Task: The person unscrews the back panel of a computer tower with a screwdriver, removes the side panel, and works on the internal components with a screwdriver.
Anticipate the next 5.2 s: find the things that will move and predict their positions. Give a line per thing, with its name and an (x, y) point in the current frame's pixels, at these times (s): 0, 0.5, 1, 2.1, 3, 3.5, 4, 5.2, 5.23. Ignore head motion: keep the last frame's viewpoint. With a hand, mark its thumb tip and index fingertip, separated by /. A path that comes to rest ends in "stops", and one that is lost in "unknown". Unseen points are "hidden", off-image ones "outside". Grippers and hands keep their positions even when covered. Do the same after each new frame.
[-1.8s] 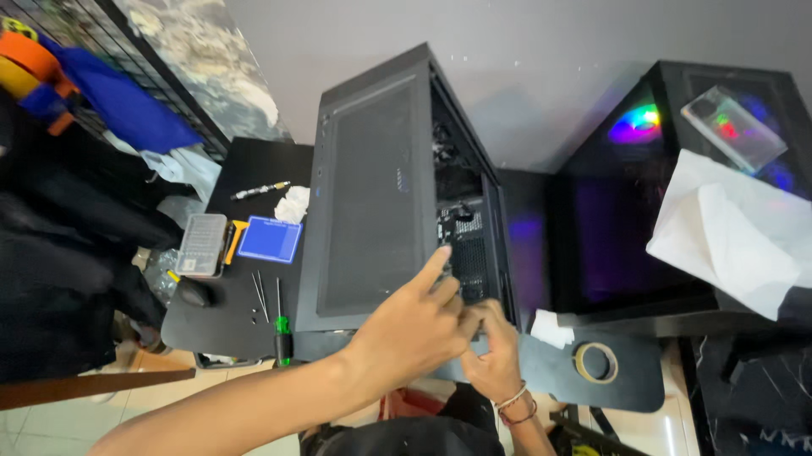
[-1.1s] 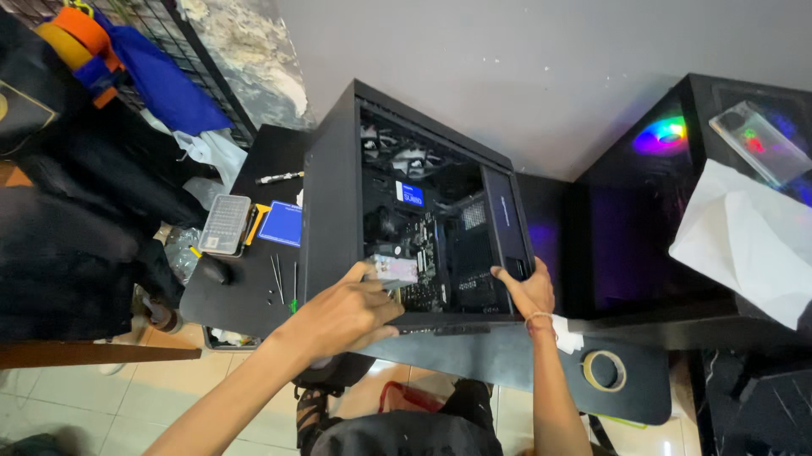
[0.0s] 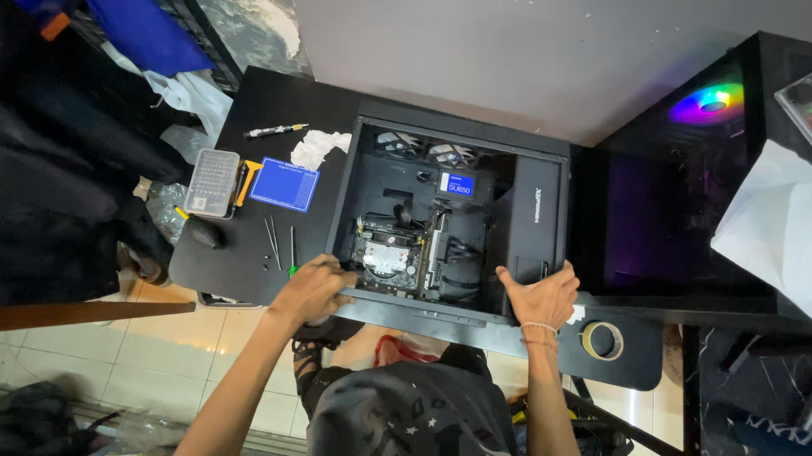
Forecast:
black open computer case: (450, 213) (448, 222) (447, 215) (433, 211) (464, 224) (467, 215) stops
left hand: (353, 303)/(344, 291) (381, 285)/(378, 285) (370, 248)/(364, 257) (404, 295)/(396, 320) (366, 239)/(360, 240) (413, 256)/(409, 252) (424, 266)/(419, 281) (373, 274)/(378, 276) (366, 276)/(369, 278)
right hand: (501, 273)/(566, 264) (500, 295)/(560, 288) (484, 286)/(492, 260) (534, 194)/(554, 176) (545, 293)/(573, 286) (510, 259)/(507, 256) (479, 284)/(475, 287) (452, 277)/(450, 275) (447, 276)/(445, 275)

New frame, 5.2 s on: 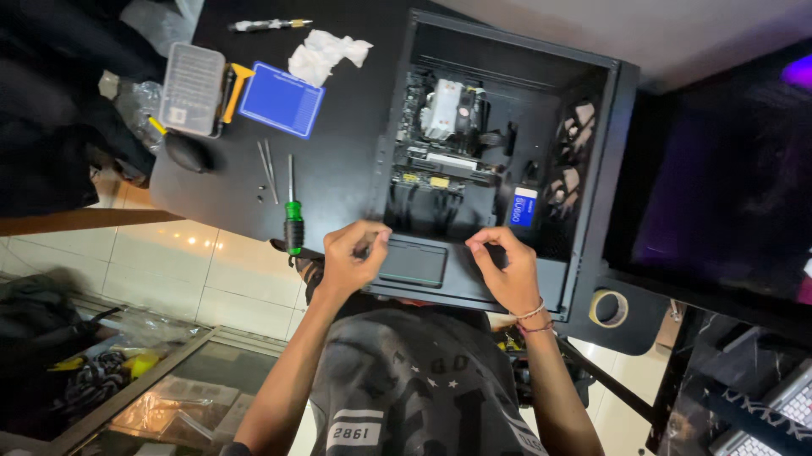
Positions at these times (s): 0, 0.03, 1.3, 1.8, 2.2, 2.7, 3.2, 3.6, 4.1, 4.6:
green and black screwdriver: (293, 210) (293, 210) (294, 214) (274, 236) (266, 238) (288, 219) (303, 222) (299, 222) stops
left hand: (384, 234)/(389, 237) (375, 235)/(379, 238) (299, 249)/(291, 227) (257, 262)/(264, 234) (240, 249)/(255, 223) (258, 221)/(262, 198) (274, 219)/(277, 195) (273, 222)/(271, 193) (271, 226)/(271, 207) (272, 218)/(268, 202)
right hand: (471, 244)/(470, 243) (466, 243)/(464, 242) (324, 261)/(314, 242) (338, 219)/(332, 214) (341, 233)/(341, 231) (346, 235)/(346, 240) (360, 241)/(361, 245) stops

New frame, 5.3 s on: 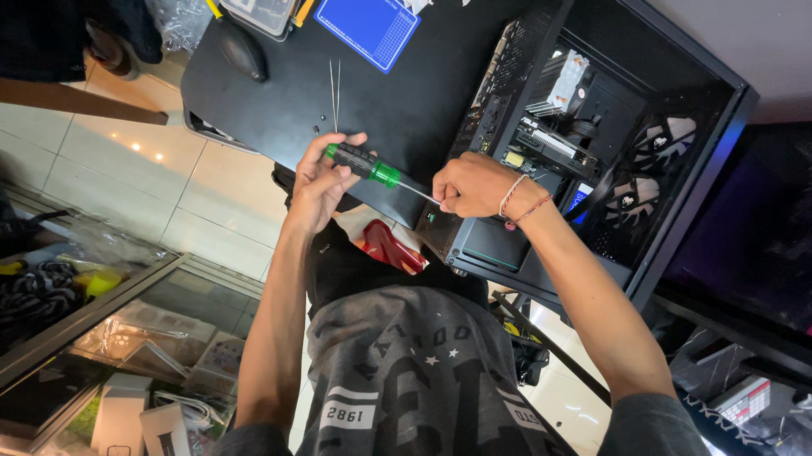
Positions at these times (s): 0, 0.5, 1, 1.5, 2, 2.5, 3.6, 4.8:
left hand: (350, 172)/(344, 136) (345, 177)/(337, 156) (348, 170)/(332, 169) (344, 171)/(333, 155) (344, 175)/(331, 165) (350, 182)/(349, 151) (339, 151)/(349, 128) (340, 172)/(341, 126)

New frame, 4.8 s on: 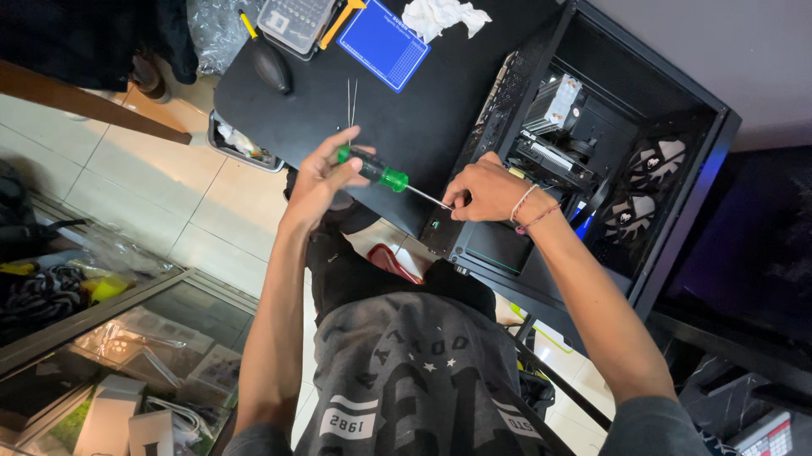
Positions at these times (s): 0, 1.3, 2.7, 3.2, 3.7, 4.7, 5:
green and black screwdriver: (393, 180) (391, 182) (390, 177) (390, 180) (388, 176) (359, 160) (364, 167)
left hand: (353, 170)/(356, 128) (359, 154)/(358, 127) (366, 155)/(359, 129) (359, 164)/(359, 124) (359, 145)/(360, 145) (314, 136)/(320, 138) (322, 140)/(328, 138)
right hand: (452, 217)/(449, 212) (458, 218)/(450, 213) (457, 218)/(450, 212) (458, 217)/(450, 211) (456, 208)/(445, 205) (482, 148)/(471, 149) (484, 134)/(481, 160)

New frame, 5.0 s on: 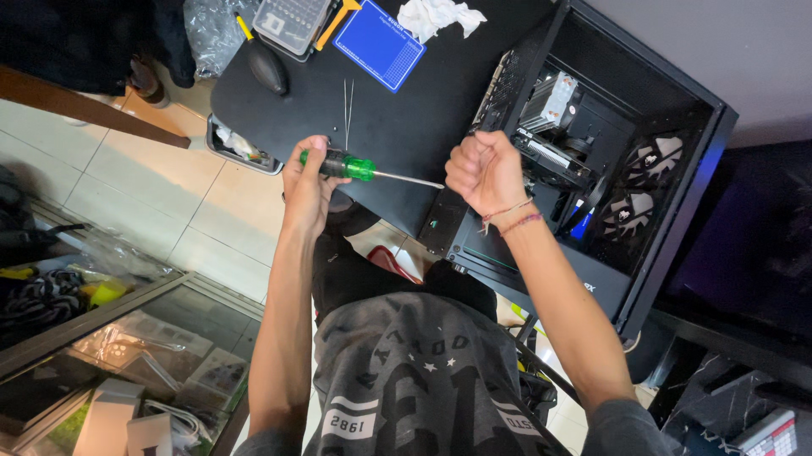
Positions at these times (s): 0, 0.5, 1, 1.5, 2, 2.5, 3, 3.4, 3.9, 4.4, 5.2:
green and black screwdriver: (362, 168) (375, 206) (378, 211) (375, 214) (372, 223) (378, 216) (377, 215) (377, 212) (374, 219) (375, 219) (379, 213)
left hand: (319, 141)/(325, 140) (346, 176)/(348, 170) (348, 183)/(350, 174) (344, 190)/(344, 176) (341, 219)/(336, 210) (351, 194)/(349, 183) (351, 210)/(354, 186) (356, 199)/(350, 182) (352, 213)/(347, 178) (349, 214)/(342, 177) (348, 185)/(350, 179)
right hand: (480, 134)/(477, 160) (421, 234)/(427, 231) (430, 248)/(429, 241) (430, 251)/(429, 243) (416, 204)/(426, 220) (417, 222)/(420, 226) (418, 229)/(418, 230) (415, 225)/(417, 227) (414, 227)/(417, 227) (415, 228)/(417, 227) (417, 245)/(421, 237)

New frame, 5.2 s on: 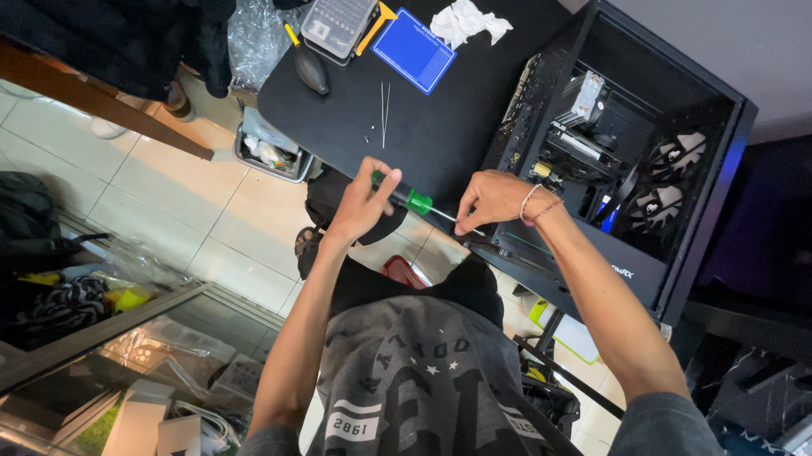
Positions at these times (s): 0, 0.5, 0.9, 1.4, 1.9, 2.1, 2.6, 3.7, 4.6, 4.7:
left hand: (392, 175)/(392, 172) (390, 191)/(393, 146) (394, 182)/(391, 145) (385, 186)/(388, 148) (378, 194)/(390, 153) (385, 188)/(390, 155) (390, 170)/(397, 175) (383, 181)/(391, 165) (391, 179)/(397, 173) (392, 177)/(396, 180)
right hand: (459, 233)/(461, 226) (463, 229)/(466, 223) (464, 231)/(464, 224) (461, 229)/(462, 225) (460, 232)/(460, 222) (459, 230)/(460, 224) (458, 231)/(457, 228) (461, 232)/(461, 228) (459, 238)/(468, 231) (469, 243)/(478, 230)

